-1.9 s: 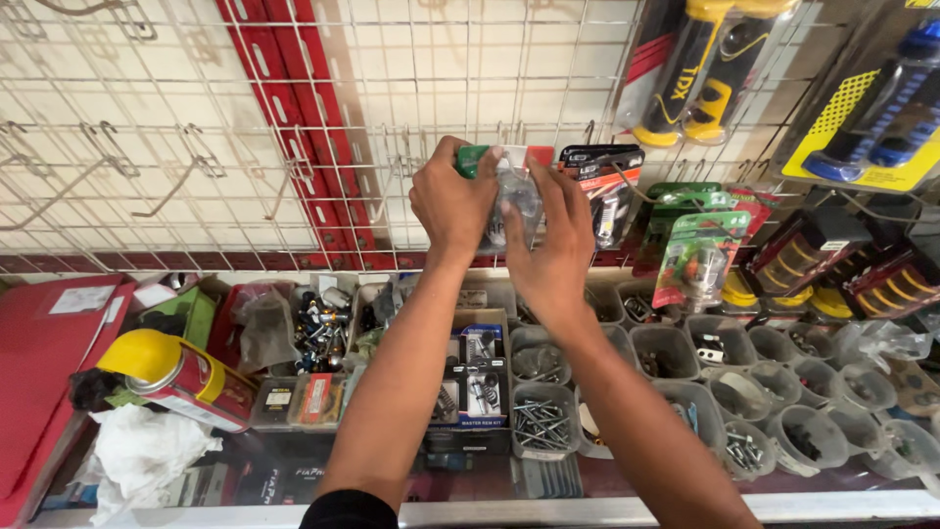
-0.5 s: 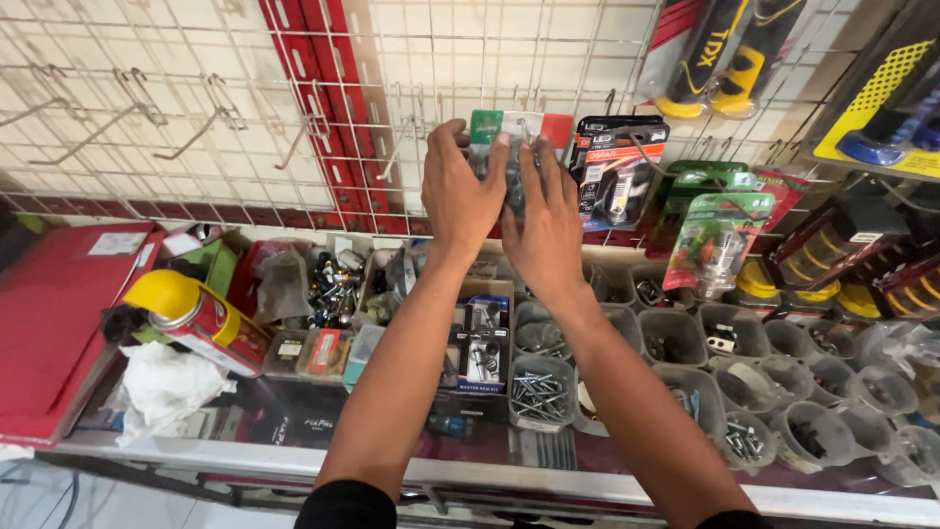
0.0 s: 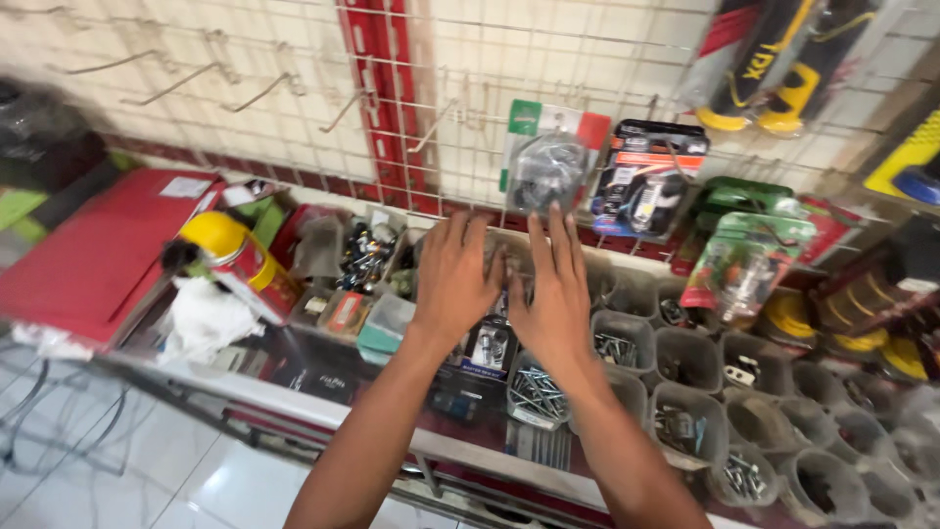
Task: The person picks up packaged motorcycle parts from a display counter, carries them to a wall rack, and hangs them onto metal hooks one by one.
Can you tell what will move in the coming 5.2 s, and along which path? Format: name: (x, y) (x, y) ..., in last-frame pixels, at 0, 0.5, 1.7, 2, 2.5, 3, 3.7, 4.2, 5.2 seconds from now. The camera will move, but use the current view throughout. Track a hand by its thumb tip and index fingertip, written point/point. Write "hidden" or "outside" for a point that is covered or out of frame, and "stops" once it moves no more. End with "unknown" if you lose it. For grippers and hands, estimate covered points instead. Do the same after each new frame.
left hand: (499, 253)/(485, 219) (422, 375)/(397, 335) outside unknown
right hand: (520, 277)/(534, 216) (450, 368)/(431, 322) outside unknown

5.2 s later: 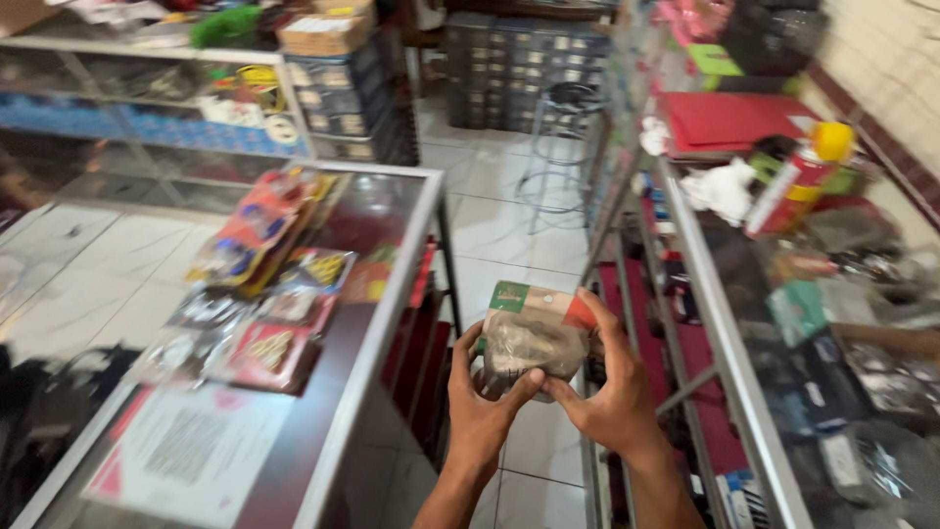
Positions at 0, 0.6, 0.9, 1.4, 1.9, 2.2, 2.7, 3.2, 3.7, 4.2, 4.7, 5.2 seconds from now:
clear HP pack with green-white-red header: (535, 338) (788, 358) (905, 391) outside outside outside outside outside outside outside hidden hidden
left hand: (541, 372)/(492, 323) (778, 395)/(737, 333) (892, 427)/(869, 362) outside outside outside outside outside outside (903, 353)/(935, 310) (701, 319)/(706, 276) (531, 333)/(515, 300)
right hand: (535, 376)/(583, 291) (839, 348)/(846, 344) outside outside outside outside outside outside outside (933, 371)/outside (731, 319)/(758, 279) (547, 329)/(553, 286)

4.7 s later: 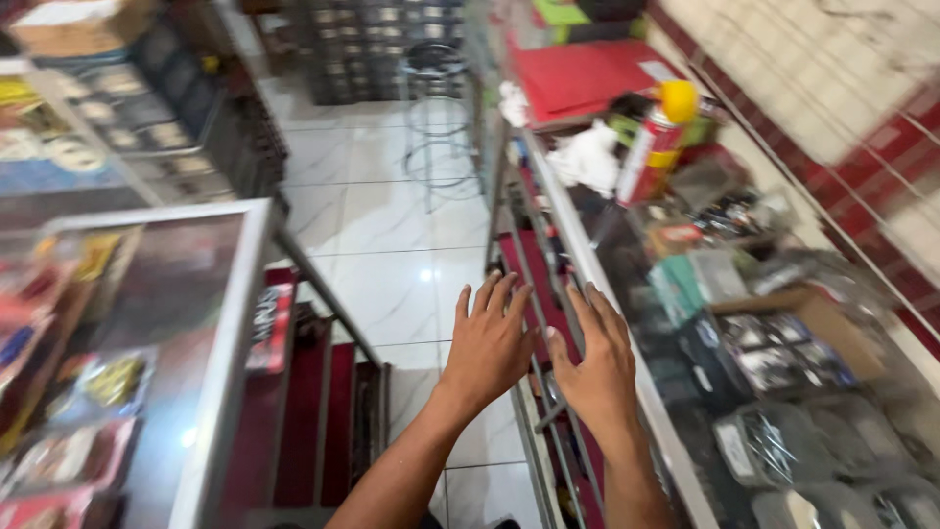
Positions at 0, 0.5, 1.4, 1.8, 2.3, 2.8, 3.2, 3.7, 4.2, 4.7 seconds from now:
small white blister pack: hidden outside outside outside outside outside outside outside outside (115, 493)
left hand: (529, 333)/(525, 286) (338, 406)/(308, 373) outside outside outside outside outside outside outside (34, 493)/(38, 483)
right hand: (553, 333)/(572, 284) (346, 406)/(341, 352) outside outside outside outside outside outside outside/(0, 524) (180, 436)/(151, 434)

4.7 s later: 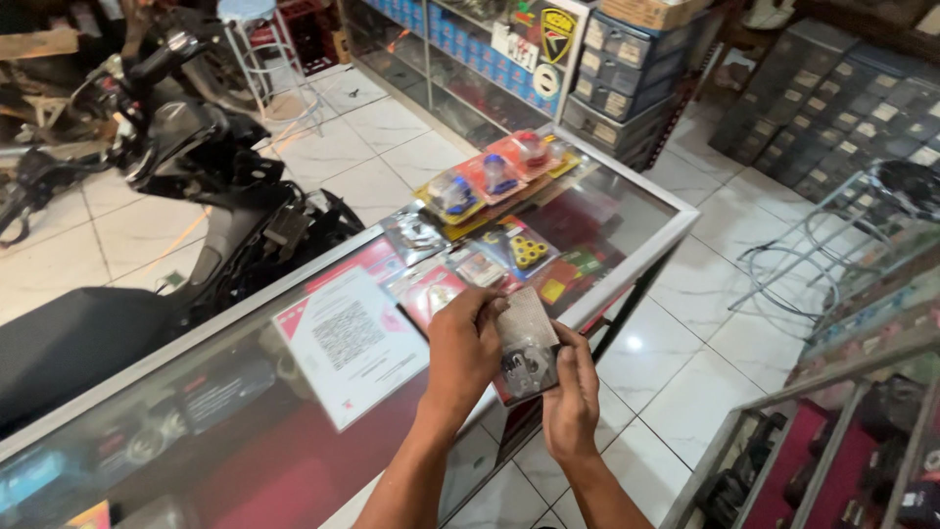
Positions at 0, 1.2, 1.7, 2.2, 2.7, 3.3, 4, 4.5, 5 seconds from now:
small white blister pack: (523, 347) outside outside outside hidden hidden hidden hidden hidden
left hand: (497, 302)/(499, 297) outside outside outside unknown
right hand: (571, 348)/(549, 323) outside outside outside unknown

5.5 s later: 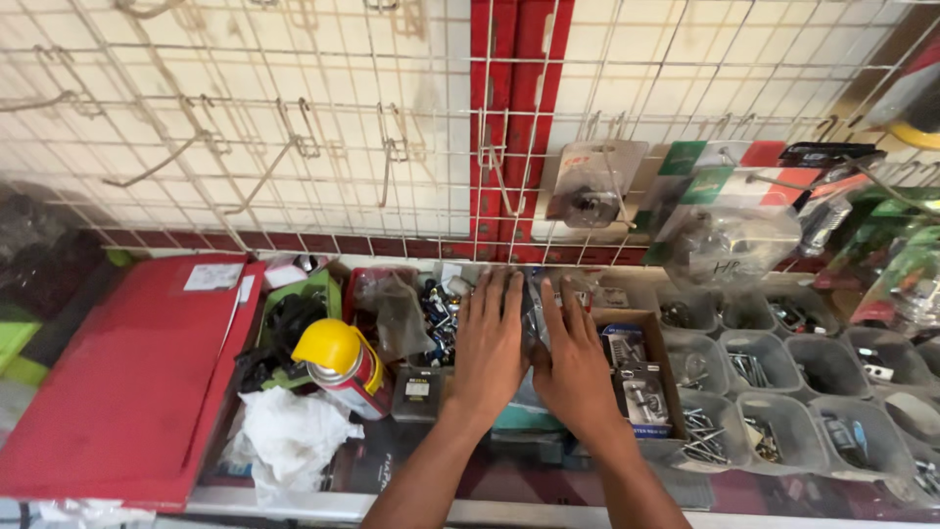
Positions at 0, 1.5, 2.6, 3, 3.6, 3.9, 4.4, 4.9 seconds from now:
left hand: (518, 340)/(516, 274) outside unknown
right hand: (540, 347)/(549, 281) outside unknown

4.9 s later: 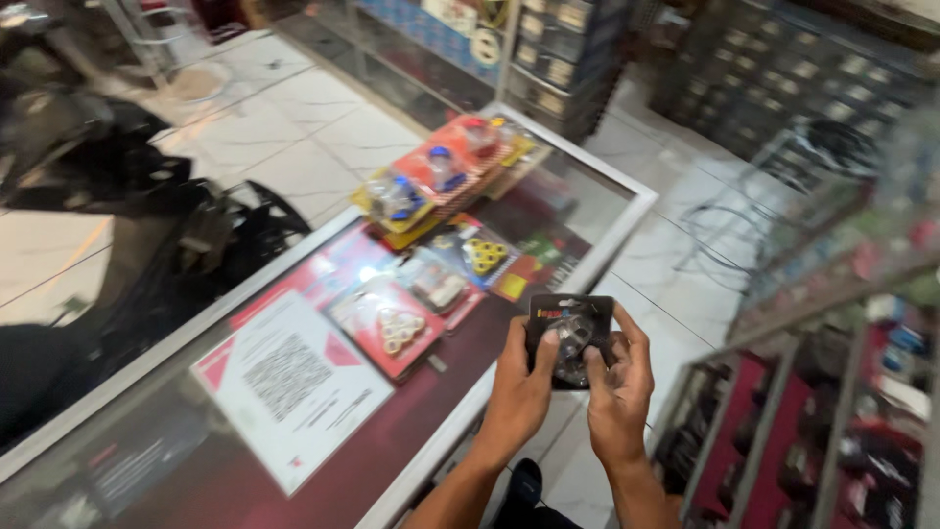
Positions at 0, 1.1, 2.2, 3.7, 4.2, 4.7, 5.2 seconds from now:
small black blister pack: (568, 341) outside outside outside outside outside outside
left hand: (552, 332)/(552, 327) outside outside outside outside outside outside
right hand: (588, 347)/(611, 306) outside outside outside outside outside outside

